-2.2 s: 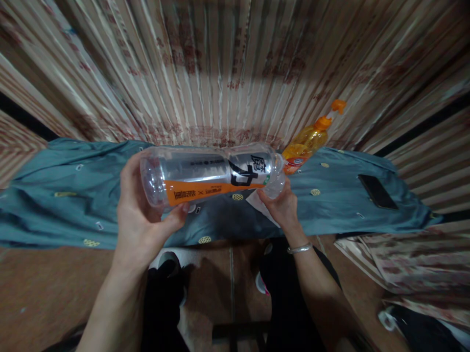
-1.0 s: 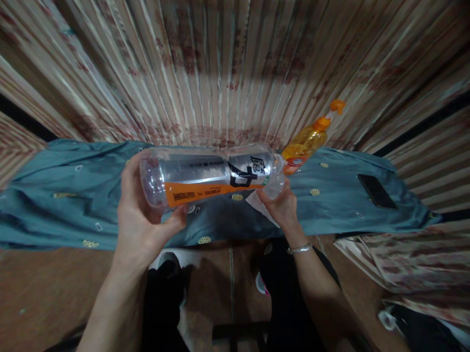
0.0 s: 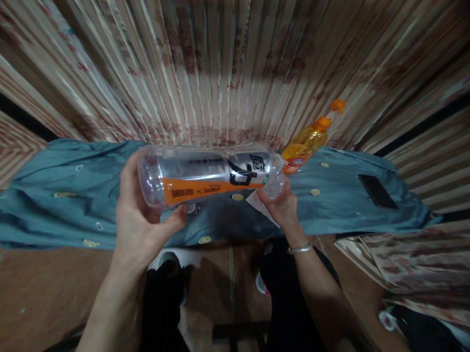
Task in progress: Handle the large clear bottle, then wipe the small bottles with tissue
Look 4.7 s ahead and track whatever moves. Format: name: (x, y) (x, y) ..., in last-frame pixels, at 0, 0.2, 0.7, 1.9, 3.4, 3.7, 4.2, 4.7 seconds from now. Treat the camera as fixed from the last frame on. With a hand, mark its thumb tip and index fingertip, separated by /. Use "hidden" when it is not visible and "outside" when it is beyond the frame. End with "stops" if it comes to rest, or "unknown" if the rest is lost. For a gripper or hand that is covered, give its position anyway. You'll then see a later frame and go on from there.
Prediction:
left hand: (197, 211)/(149, 148) (198, 212)/(148, 147) (198, 214)/(147, 147) (199, 211)/(150, 147) (196, 214)/(146, 146) (194, 214)/(143, 145) (193, 216)/(141, 144) (193, 217)/(138, 145)

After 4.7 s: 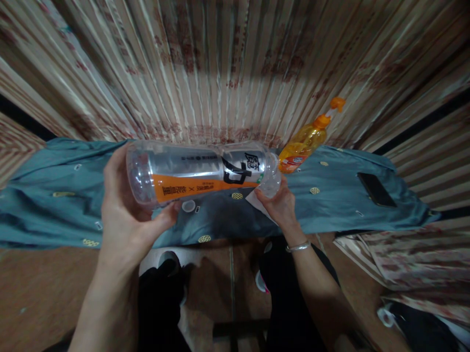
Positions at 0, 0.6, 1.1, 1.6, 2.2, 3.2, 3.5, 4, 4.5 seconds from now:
large clear bottle with orange and silver label: (200, 170) (199, 170) (198, 170) (194, 170) (190, 169) (186, 168) (186, 168) (193, 164) (196, 159)
left hand: (191, 216)/(135, 143) (190, 213)/(135, 147) (189, 211)/(134, 147) (183, 208)/(131, 149) (177, 211)/(121, 142) (173, 206)/(121, 140) (174, 206)/(120, 137) (182, 203)/(129, 134) (177, 198)/(122, 129)

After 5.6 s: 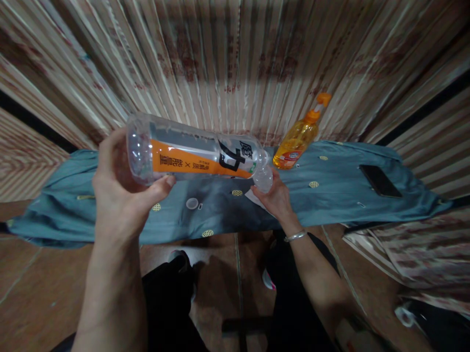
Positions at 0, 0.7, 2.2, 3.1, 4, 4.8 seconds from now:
left hand: (181, 182)/(138, 128) (181, 186)/(136, 127) (182, 189)/(138, 131) (184, 187)/(142, 129) (181, 175)/(157, 150) (184, 182)/(149, 141)

